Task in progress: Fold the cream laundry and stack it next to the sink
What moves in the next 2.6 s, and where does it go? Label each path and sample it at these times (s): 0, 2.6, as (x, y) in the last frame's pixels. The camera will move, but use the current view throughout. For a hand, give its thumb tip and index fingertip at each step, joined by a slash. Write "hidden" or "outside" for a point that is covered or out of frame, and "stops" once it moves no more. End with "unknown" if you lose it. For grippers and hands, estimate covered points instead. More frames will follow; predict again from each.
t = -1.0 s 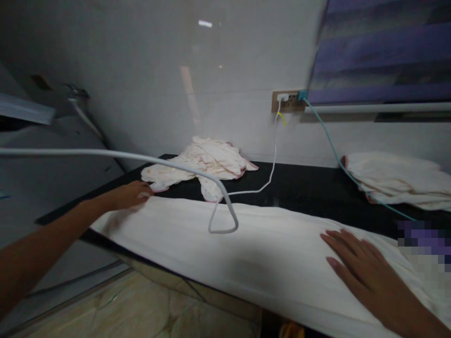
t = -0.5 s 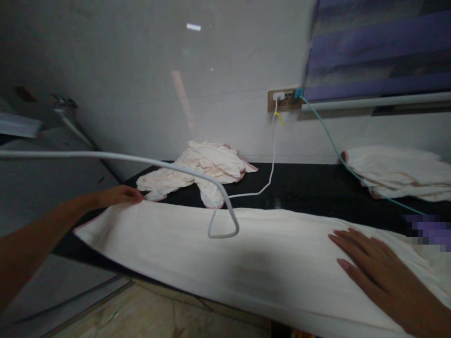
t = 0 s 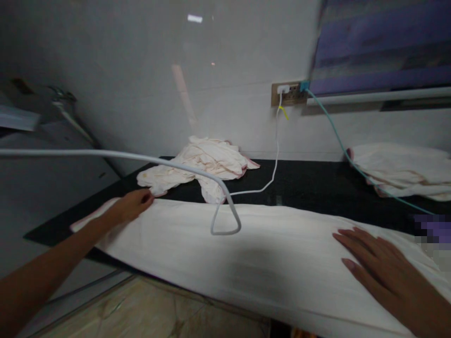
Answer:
long cream cloth: (236, 253) (224, 249)
left hand: (154, 196)/(149, 201) (190, 227)/(185, 231)
right hand: (349, 272)/(336, 239) (348, 258)/(334, 235)

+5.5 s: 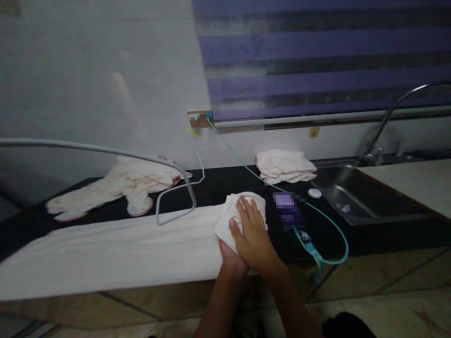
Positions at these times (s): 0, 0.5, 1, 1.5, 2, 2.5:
long cream cloth: (141, 249) (131, 253) (131, 253) (133, 253) (141, 251) (142, 253)
right hand: (233, 222)/(236, 203) (205, 241)/(210, 220) (204, 245)/(212, 224) (219, 240)/(222, 223) (229, 240)/(232, 222) (246, 240)/(241, 220)

